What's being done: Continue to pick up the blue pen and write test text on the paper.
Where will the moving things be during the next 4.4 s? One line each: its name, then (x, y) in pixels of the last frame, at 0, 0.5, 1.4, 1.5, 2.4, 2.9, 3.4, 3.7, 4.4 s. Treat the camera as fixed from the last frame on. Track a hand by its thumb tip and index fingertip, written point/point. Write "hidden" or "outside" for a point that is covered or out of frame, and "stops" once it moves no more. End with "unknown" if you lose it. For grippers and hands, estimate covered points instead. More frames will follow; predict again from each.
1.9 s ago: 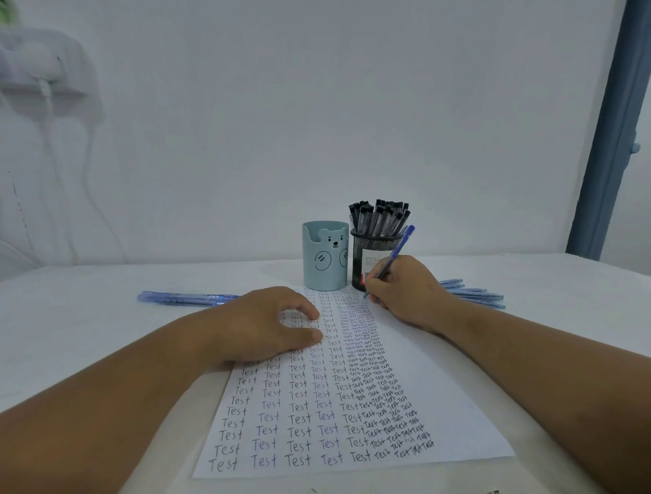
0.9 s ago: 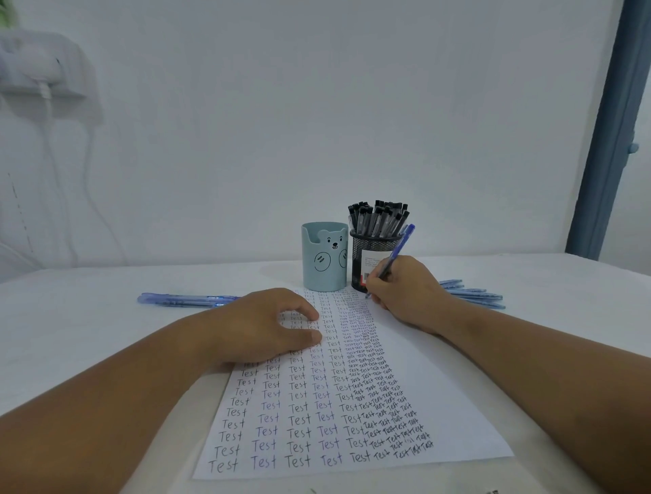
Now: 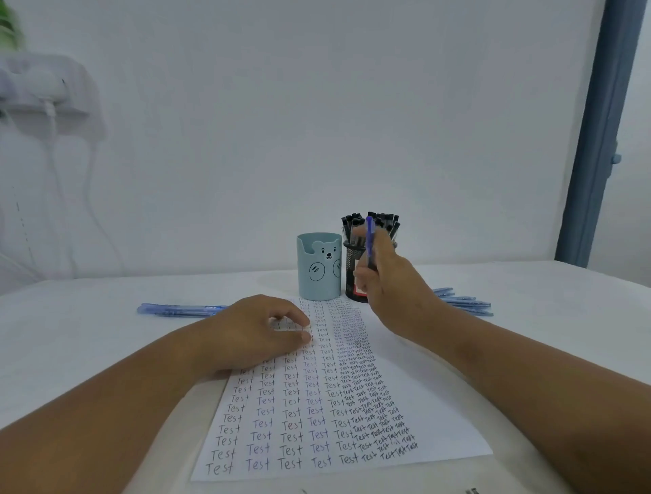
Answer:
blue retractable pen: (370, 250) (358, 280) (413, 288) hidden hidden hidden hidden hidden hidden
blue retractable pen: hidden hidden hidden hidden hidden (226, 287) (212, 277) (232, 281) (409, 279)
left hand: (314, 334)/(311, 324) (308, 326)/(310, 326) (304, 320)/(307, 316) (304, 321)/(308, 317) (216, 312)/(232, 301) (217, 283)/(225, 294) (178, 239)/(193, 271) (200, 245)/(209, 271) (348, 312)/(346, 308)
right hand: (360, 263)/(348, 235) (355, 280)/(346, 289) (430, 285)/(408, 284) (439, 289)/(415, 290) (319, 333)/(309, 327) (330, 329)/(320, 325) (333, 327)/(324, 324) (330, 323)/(320, 315) (355, 304)/(376, 312)

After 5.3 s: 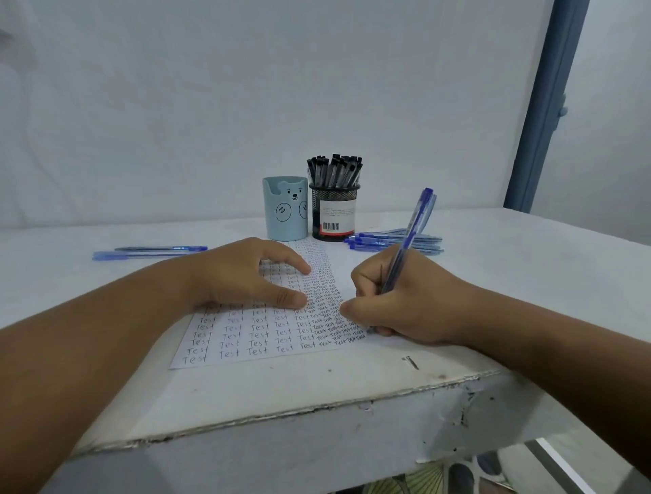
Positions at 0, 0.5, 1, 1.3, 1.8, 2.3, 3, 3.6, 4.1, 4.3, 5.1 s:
blue retractable pen: (401, 255) (402, 256) (406, 254) (408, 254) (407, 253) (406, 252) (349, 198) (375, 232) (383, 239) hidden hidden
left hand: (307, 309)/(317, 275) (308, 311)/(317, 277) (308, 310)/(317, 276) (308, 309)/(316, 277) (307, 310)/(316, 276) (306, 309)/(316, 276) (309, 307)/(316, 273) (304, 278)/(303, 263) (272, 242)/(270, 244) (257, 235)/(255, 239) (184, 243)/(198, 250)
right hand: (346, 308)/(383, 315) (345, 308)/(385, 312) (350, 307)/(387, 310) (353, 307)/(391, 311) (354, 306)/(394, 306) (356, 306)/(393, 304) (344, 197)/(338, 218) (372, 231)/(357, 235) (386, 244)/(376, 238) (402, 243)/(384, 238) (342, 253)/(333, 255)

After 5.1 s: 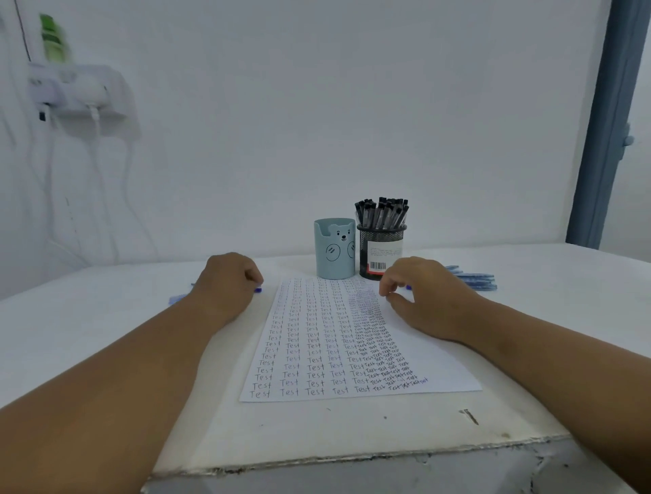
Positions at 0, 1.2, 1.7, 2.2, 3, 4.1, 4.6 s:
light blue translucent stick pen: (179, 299) (408, 260) (426, 245) (465, 214) (443, 299) stops
small translucent blue pen cap: hidden hidden (384, 271) (360, 283) (327, 298) stops
left hand: (245, 282)/(258, 288) (375, 289)/(384, 305) (386, 270)/(378, 296) (325, 274)/(315, 301) (338, 303)/(333, 311) stops
right hand: (391, 294)/(382, 296) (372, 274)/(386, 284) (388, 256)/(409, 266) (435, 222)/(458, 231) (404, 343)/(438, 351) (405, 343)/(437, 346) (404, 341)/(439, 344)

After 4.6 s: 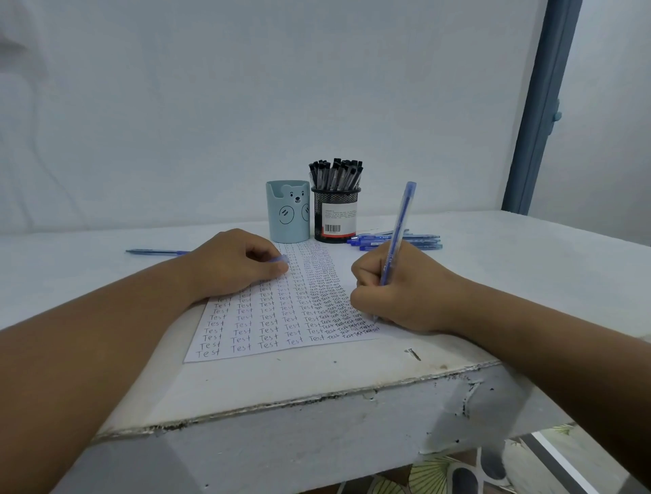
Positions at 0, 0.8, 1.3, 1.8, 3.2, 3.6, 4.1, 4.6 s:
light blue translucent stick pen: (393, 251) (391, 250) (395, 192) (353, 218) (388, 221) (382, 237) hidden hidden
small translucent blue pen cap: (280, 259) (281, 259) (294, 249) (296, 252) hidden hidden hidden hidden
blue retractable pen: (166, 253) (166, 253) (166, 253) (166, 253) (166, 253) (192, 232) (263, 196) (284, 209)
left hand: (289, 263)/(285, 271) (290, 264)/(284, 272) (297, 252)/(302, 251) (305, 261)/(298, 252) (180, 251)/(197, 234) (189, 238)/(198, 239) (245, 186)/(225, 171) (257, 201)/(244, 188)
right hand: (356, 293)/(388, 293) (358, 296)/(391, 292) (367, 170)/(373, 228) (324, 193)/(322, 229) (402, 224)/(381, 218) (403, 237)/(381, 233) (306, 252)/(309, 239) (319, 240)/(334, 248)

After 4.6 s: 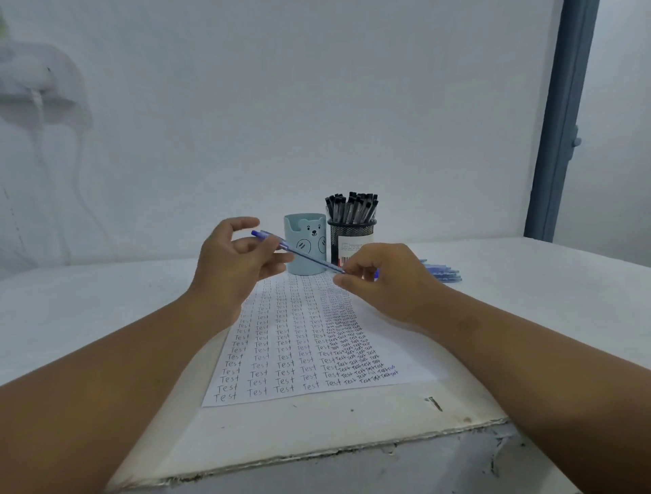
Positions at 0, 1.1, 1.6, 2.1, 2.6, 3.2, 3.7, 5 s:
blue retractable pen: (301, 254) (421, 282) (412, 298) (412, 298) (412, 300) (414, 298) (415, 297) (375, 258)
left hand: (275, 238)/(263, 226) (325, 305)/(316, 293) (304, 317)/(304, 301) stops
right hand: (335, 276)/(350, 283) (368, 287)/(396, 309) (370, 337)/(405, 336) (373, 338)/(402, 337) (372, 337)/(402, 337) (375, 338)/(406, 334) (376, 339)/(406, 335) (368, 261)/(376, 260)

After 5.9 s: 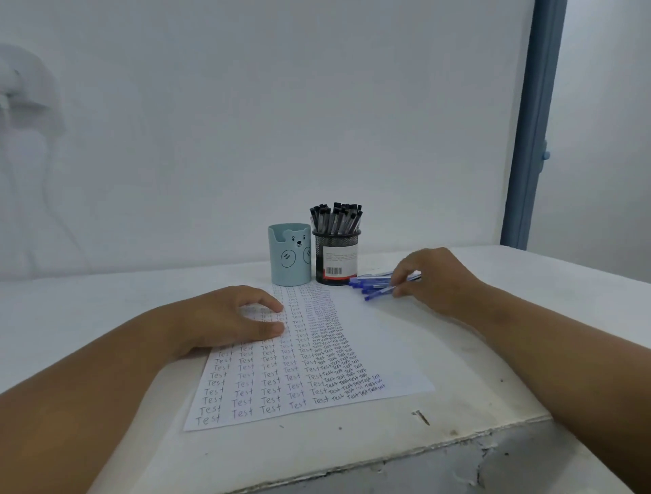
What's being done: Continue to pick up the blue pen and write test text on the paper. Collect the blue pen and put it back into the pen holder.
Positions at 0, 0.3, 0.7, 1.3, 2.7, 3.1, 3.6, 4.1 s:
teal bear pen holder: (290, 255) (290, 255) (290, 255) (282, 254) (302, 252) (306, 253) stops
bunch of blue pens: (381, 282) (381, 282) (410, 272) (431, 264) (412, 273) (412, 273) (411, 272) (401, 252)
left hand: (287, 328)/(286, 312) (292, 313)/(286, 294) (320, 272)/(264, 225) (307, 264)/(269, 233) (313, 283)/(297, 227) (317, 284)/(301, 228) stops
right hand: (396, 293)/(394, 286) (394, 294)/(387, 287) (389, 292)/(378, 289) (395, 294)/(384, 277) (368, 296)/(396, 290) (371, 291)/(389, 290) (377, 294)/(383, 283) (379, 274)/(376, 258)

